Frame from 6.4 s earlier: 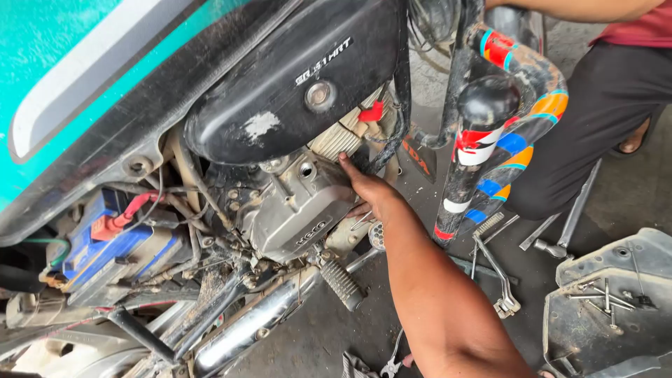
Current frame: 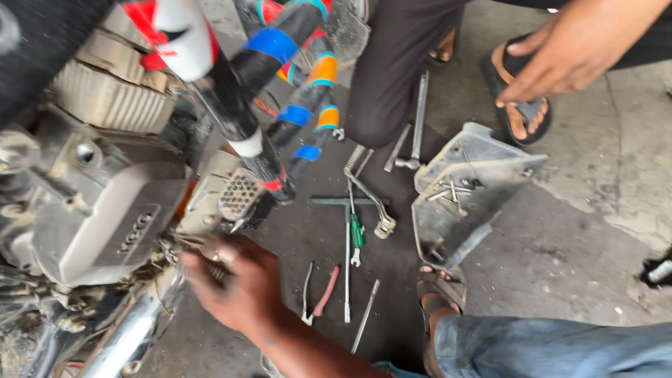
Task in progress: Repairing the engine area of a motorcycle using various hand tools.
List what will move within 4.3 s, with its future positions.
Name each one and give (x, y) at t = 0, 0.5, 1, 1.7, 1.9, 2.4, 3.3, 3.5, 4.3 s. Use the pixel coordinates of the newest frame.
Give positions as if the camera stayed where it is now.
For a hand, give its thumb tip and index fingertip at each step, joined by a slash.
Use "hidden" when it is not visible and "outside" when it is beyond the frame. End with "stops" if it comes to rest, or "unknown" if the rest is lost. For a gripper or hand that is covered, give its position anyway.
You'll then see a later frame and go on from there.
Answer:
silver T-handle socket wrench: (361, 328) (378, 350) (418, 304) (469, 243) (470, 244) (416, 328) outside outside outside
right hand: (199, 249)/(210, 246) (419, 234)/(420, 243) (371, 257)/(371, 258) (351, 235)/(347, 232) (340, 235)/(337, 232) (323, 251)/(325, 245) (218, 307)/(233, 290) (122, 263)/(155, 257) (133, 226)/(148, 218)

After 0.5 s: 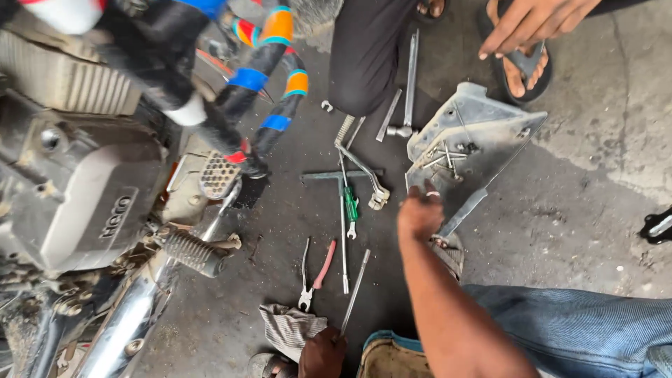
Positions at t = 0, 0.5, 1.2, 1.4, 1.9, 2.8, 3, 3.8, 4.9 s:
silver T-handle socket wrench: (351, 307) (391, 259) (447, 193) (448, 195) (394, 284) (193, 372) (196, 366) (205, 368) (235, 293)
right hand: (407, 188)/(409, 198) (359, 216)/(360, 217) (333, 193)/(330, 191) (320, 193)/(318, 190) (304, 211)/(307, 205) (186, 272)/(205, 254) (72, 231)/(121, 225) (74, 191)/(107, 184) (337, 290)/(343, 291)

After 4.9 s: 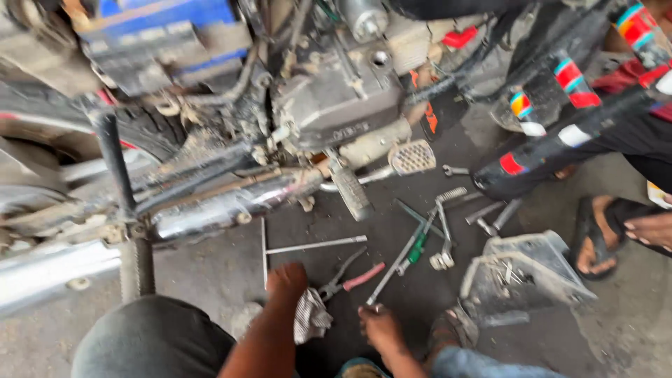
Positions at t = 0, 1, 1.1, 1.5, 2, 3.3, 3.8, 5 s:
pliers with one pink handle: (342, 282) (342, 282) (342, 282) (340, 291) (339, 294) (418, 244) (399, 236) (389, 250)
grey cloth rag: (310, 315) (310, 325) (287, 289) (277, 248) (292, 236) (303, 224) (294, 233) (304, 204)
left hand: (296, 270)/(294, 270) (331, 252)/(332, 230) (292, 230)/(299, 212) (270, 188)/(273, 176) (284, 180)/(278, 169) (287, 161)/(272, 145) (277, 153)/(252, 149) (267, 144)/(241, 154)
right hand: (360, 310)/(359, 313) (304, 312)/(308, 267) (284, 344)/(279, 303) (363, 299)/(368, 281) (357, 284)/(360, 281) (456, 314)/(420, 258) (425, 291)/(398, 255) (417, 295)/(416, 294)

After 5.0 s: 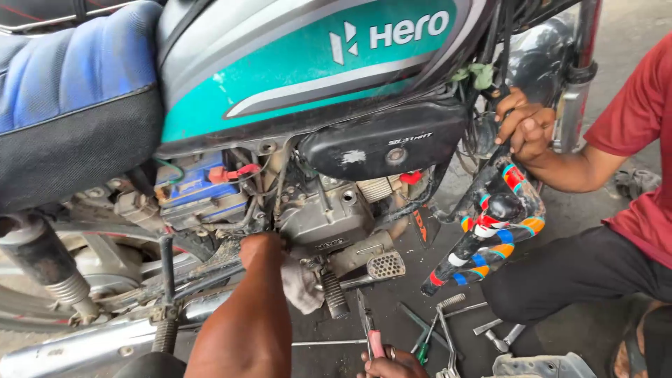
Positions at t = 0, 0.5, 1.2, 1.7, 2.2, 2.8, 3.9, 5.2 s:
pliers with one pink handle: (372, 334) (364, 330) (356, 325) (281, 267) (269, 257) (278, 262) (289, 282) (288, 261)
grey cloth rag: (301, 286) (304, 287) (281, 299) (273, 301) (270, 307) (272, 300) (278, 273) (288, 294)
left hand: (277, 241)/(261, 246) (255, 242)/(264, 251) (278, 260)/(280, 246) (277, 256)/(282, 241) (273, 254)/(274, 238) (270, 255)/(273, 239) (263, 246)/(265, 246) (290, 252)/(278, 235)

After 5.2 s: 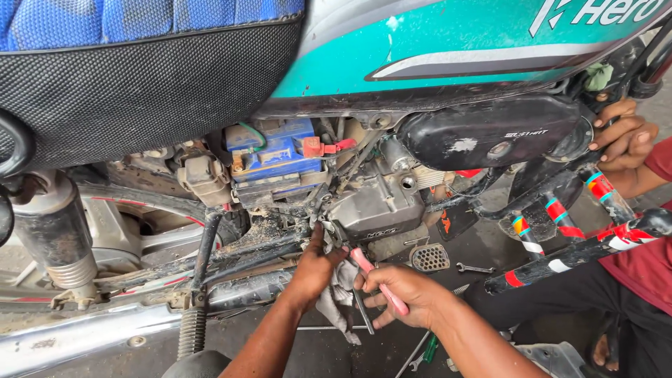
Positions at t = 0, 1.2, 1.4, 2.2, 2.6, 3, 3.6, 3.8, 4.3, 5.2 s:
pliers with one pink handle: (357, 262) (339, 296) (336, 300) (334, 301) (332, 330) (339, 272) (341, 262) (337, 271) (334, 255) outside
grey cloth rag: (338, 296) hidden hidden (314, 325) (290, 343) (287, 336) (295, 317) (289, 319) (295, 339) (385, 331)
left hand: (344, 249)/(318, 227) (354, 250)/(313, 216) (351, 259)/(312, 212) (355, 268)/(312, 224) (346, 287)/(320, 254) (331, 277)/(320, 260) (332, 250)/(318, 238) (332, 254)/(315, 241) (333, 273)/(311, 249) (401, 348)/(388, 325)
right hand: (366, 286)/(359, 288) (335, 298)/(325, 290) (328, 296)/(322, 268) (335, 298)/(333, 296) (335, 361)/(329, 344) (341, 307)/(333, 294) (335, 283)/(326, 258) (334, 284)/(326, 256) (333, 287)/(326, 274) (360, 336)/(365, 323)

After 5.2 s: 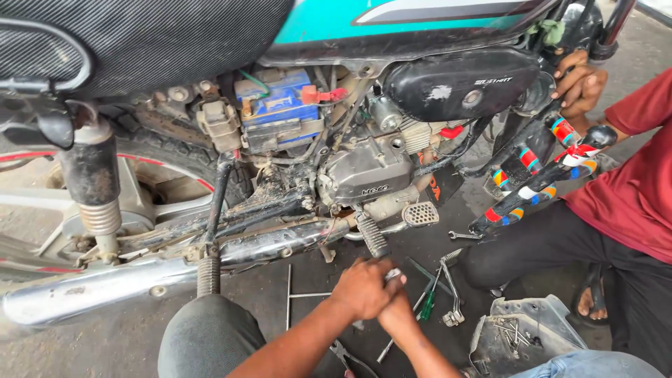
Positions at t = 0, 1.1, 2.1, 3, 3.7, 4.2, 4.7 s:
grey cloth rag: (391, 277) (353, 228) (351, 233) (352, 238) (363, 293) (382, 254) (376, 255)
left hand: (405, 282)/(394, 269) (328, 193)/(338, 195) (326, 202)/(337, 202) (331, 203)/(342, 207) (373, 247)/(366, 253) (388, 254)/(380, 242) (374, 252)/(369, 249)
right hand: (369, 287)/(372, 277) (407, 138)/(407, 149) (400, 141)/(389, 149) (403, 154)/(416, 168) (418, 268)/(432, 231) (395, 270)/(391, 269) (392, 260)/(389, 245)

